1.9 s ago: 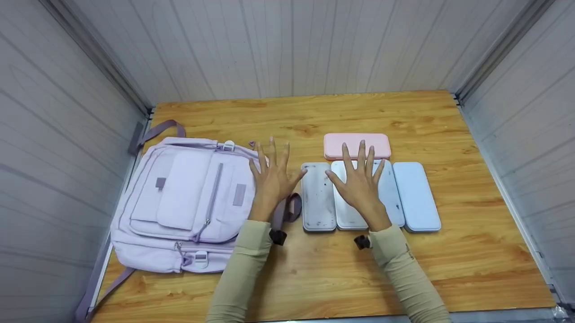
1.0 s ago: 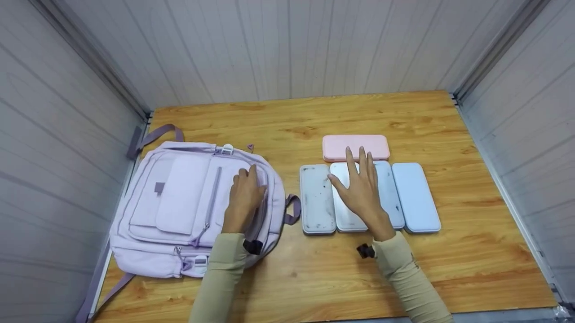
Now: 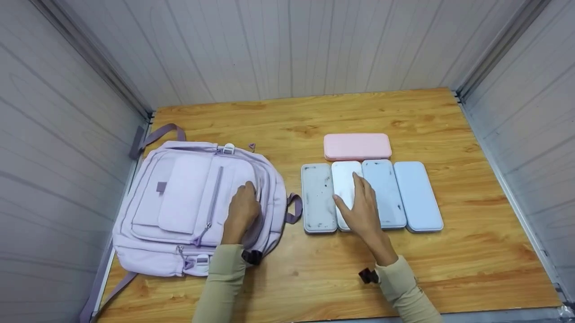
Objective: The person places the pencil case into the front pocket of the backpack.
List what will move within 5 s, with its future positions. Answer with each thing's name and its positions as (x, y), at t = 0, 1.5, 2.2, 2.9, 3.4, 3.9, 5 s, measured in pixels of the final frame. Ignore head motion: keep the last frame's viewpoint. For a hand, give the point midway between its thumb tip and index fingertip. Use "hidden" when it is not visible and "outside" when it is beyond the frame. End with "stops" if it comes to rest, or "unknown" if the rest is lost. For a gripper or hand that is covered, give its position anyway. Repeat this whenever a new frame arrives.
scuffed grey pencil case: (319, 197) (319, 197) (315, 195) (312, 195) (314, 192) (318, 189) (263, 194)
left hand: (251, 195) (203, 173) stops
right hand: (342, 182) (316, 211) (306, 213) (306, 213) (316, 209) (323, 204) (279, 205)

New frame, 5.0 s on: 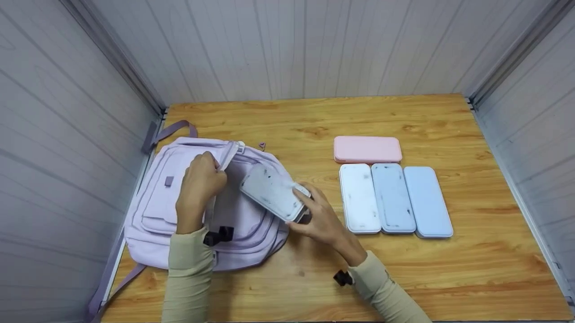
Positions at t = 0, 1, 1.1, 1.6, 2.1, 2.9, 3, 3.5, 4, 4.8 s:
scuffed grey pencil case: (274, 192) (259, 187) (258, 187) (247, 183) (244, 183) (237, 185) (236, 185) stops
right hand: (289, 204) (278, 198) (276, 197) (268, 190) (265, 192) (253, 188) (252, 188) (242, 190) (240, 189) (257, 184)

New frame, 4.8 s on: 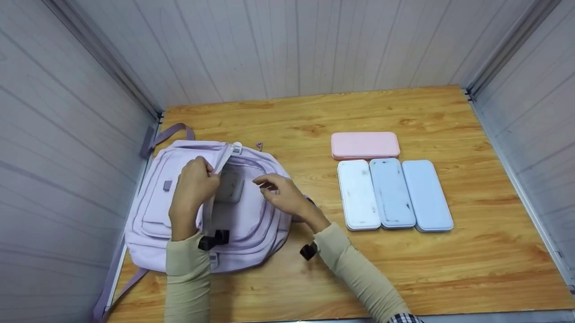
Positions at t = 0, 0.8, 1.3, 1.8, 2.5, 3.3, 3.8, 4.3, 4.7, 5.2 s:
right hand: (254, 184) (306, 171) (326, 175) (343, 183) (354, 204) (354, 210) (351, 215) (355, 215) (357, 213) (360, 210)

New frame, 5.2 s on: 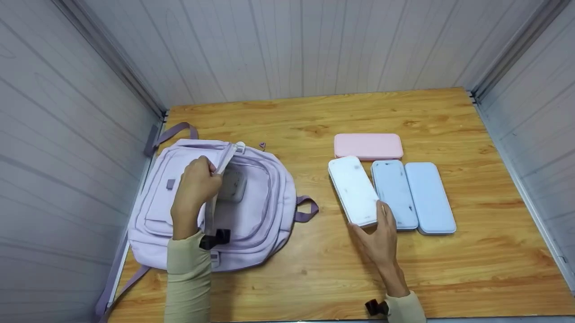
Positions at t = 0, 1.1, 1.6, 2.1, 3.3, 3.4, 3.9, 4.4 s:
white pencil case: (355, 191) (325, 195) (308, 205) (278, 223) (242, 224) (239, 223) (234, 221) (232, 217)
right hand: (362, 211) (342, 216) (327, 223) (302, 237) (262, 232) (260, 231) (247, 227) (244, 220)

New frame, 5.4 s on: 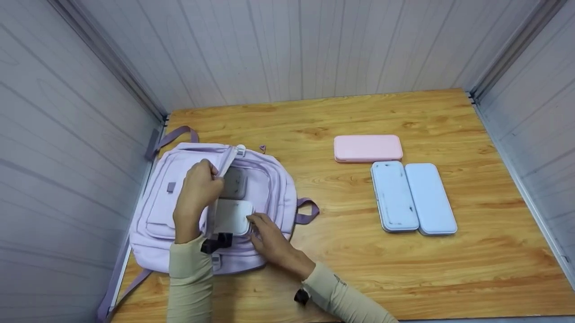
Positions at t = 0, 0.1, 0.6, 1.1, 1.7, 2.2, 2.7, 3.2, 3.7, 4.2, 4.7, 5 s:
right hand: (246, 223) (246, 222) (239, 220) (233, 223) (232, 223) (241, 221) (276, 204) (325, 192) (367, 200) (395, 213) stops

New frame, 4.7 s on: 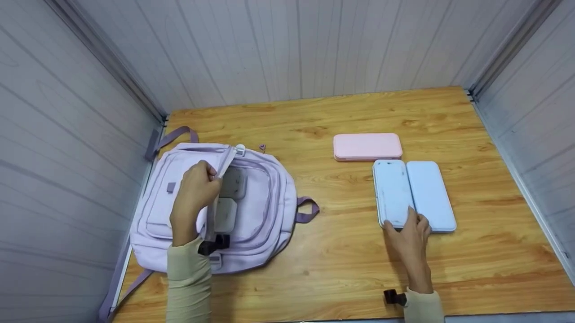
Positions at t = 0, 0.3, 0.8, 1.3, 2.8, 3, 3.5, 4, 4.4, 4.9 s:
scuffed light blue pencil case: (394, 193) (393, 193) (394, 192) (393, 193) (379, 183) (371, 181) (350, 178) (324, 181) (305, 189) (276, 194)
right hand: (396, 212) (392, 213) (392, 212) (395, 213) (386, 206) (379, 205) (361, 202) (341, 203) (322, 207) (295, 208)

